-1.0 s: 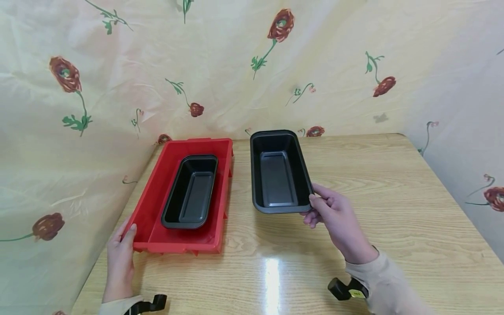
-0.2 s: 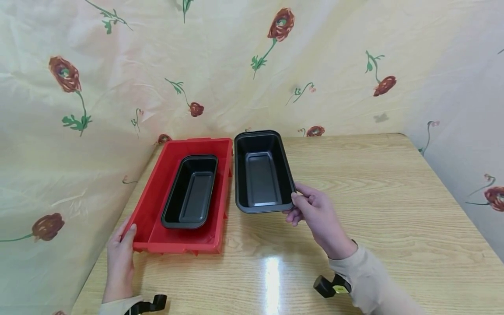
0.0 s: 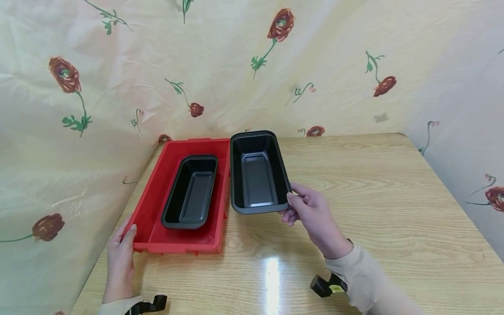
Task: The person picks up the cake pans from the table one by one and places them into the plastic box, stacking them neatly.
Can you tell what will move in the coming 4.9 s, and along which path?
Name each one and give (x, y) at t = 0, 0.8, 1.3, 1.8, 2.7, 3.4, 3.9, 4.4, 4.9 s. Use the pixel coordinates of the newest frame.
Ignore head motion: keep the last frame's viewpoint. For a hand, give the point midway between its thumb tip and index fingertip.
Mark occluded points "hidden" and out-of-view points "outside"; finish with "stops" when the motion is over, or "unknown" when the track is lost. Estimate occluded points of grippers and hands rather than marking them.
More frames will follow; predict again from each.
black rectangular loaf pan: (259, 173) (241, 174) (229, 176) (218, 178) (204, 180) (194, 184) (190, 187) stops
right hand: (292, 190) (273, 188) (261, 188) (249, 189) (235, 189) (222, 193) (218, 195) (211, 196) (211, 196)

